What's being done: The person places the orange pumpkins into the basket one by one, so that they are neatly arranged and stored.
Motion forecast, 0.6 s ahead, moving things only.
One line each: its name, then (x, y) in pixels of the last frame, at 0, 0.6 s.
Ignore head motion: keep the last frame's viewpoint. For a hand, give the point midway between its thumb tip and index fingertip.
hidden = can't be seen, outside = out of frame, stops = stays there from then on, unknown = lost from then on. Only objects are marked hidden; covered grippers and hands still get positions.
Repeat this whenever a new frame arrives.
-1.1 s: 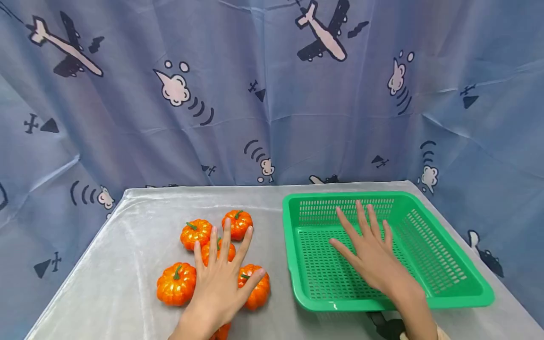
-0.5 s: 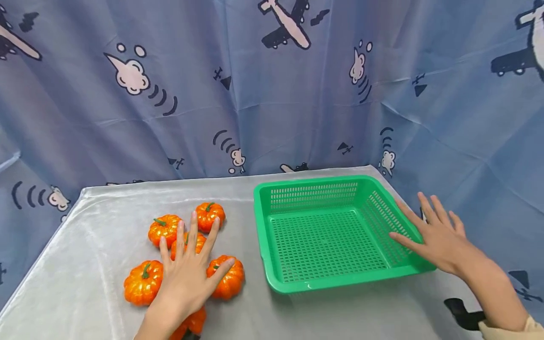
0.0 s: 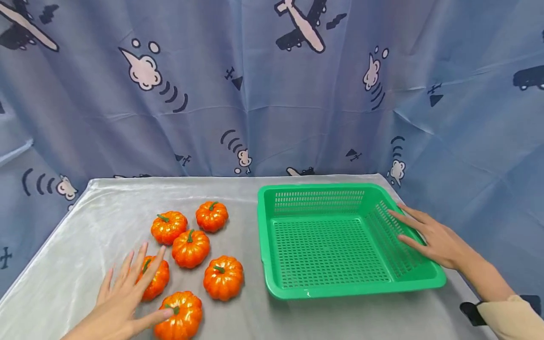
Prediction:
left hand: (181, 277) (163, 303)

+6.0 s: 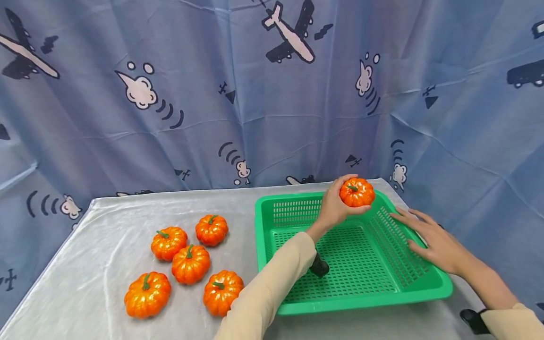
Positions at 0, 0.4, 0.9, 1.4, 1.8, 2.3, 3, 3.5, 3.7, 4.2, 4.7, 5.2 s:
small orange pumpkin: (357, 194) (360, 206) (363, 223) (364, 229) (363, 229) (363, 230) stops
left hand: (372, 190) (375, 205) (376, 222) (378, 228) (374, 227) (373, 228) (380, 204) (368, 198) (348, 193) (313, 201) (281, 215) (248, 243)

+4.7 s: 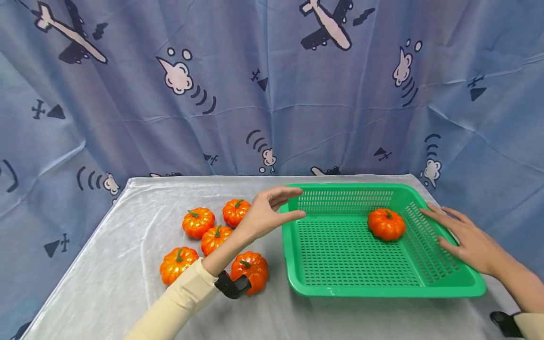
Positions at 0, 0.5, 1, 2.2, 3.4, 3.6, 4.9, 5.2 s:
small orange pumpkin: (250, 272) (250, 272) (250, 272) (254, 272) (277, 228) (288, 223) (390, 206) (401, 188)
left hand: (311, 202) (277, 228) (249, 252) (270, 270) (294, 225) (306, 221) (406, 204) (415, 182)

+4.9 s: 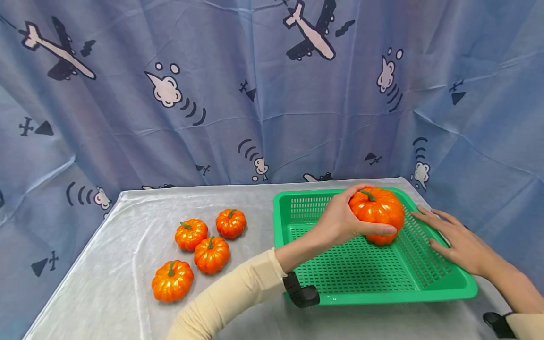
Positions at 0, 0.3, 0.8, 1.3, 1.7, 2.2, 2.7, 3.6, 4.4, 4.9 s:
small orange pumpkin: (377, 210) (387, 191) (392, 193) (393, 219) (390, 233) (395, 244) (394, 257) stops
left hand: (392, 207) (401, 185) (407, 191) (407, 218) (404, 231) (408, 242) (405, 257) (407, 260) (408, 259) (384, 249)

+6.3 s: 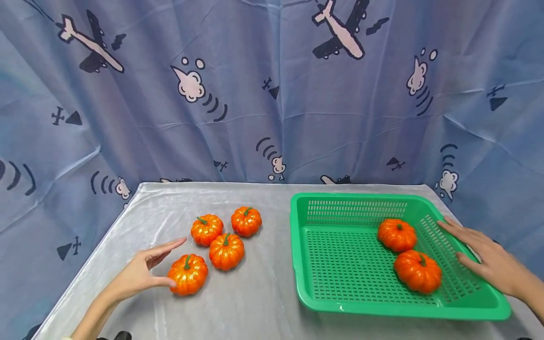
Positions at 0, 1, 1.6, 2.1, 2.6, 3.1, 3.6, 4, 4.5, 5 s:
small orange pumpkin: (188, 274) (192, 276) (192, 275) (194, 248) (243, 216) (295, 206) (329, 195) (362, 182) (385, 191) (380, 203)
left hand: (190, 261) (211, 272) (209, 273) (213, 244) (262, 211) (314, 202) (348, 190) (379, 176) (400, 186) (394, 203)

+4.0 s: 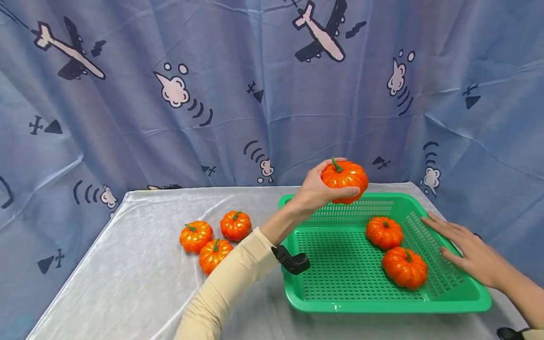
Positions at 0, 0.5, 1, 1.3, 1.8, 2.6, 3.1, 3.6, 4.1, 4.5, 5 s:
small orange pumpkin: (344, 181) (369, 190) (364, 202) (364, 217) (357, 228) (353, 236) (354, 234) (353, 234) stops
left hand: (361, 175) (383, 184) (379, 201) (379, 216) (373, 230) (368, 238) (367, 234) (365, 235) (371, 225) (378, 207) (360, 219)

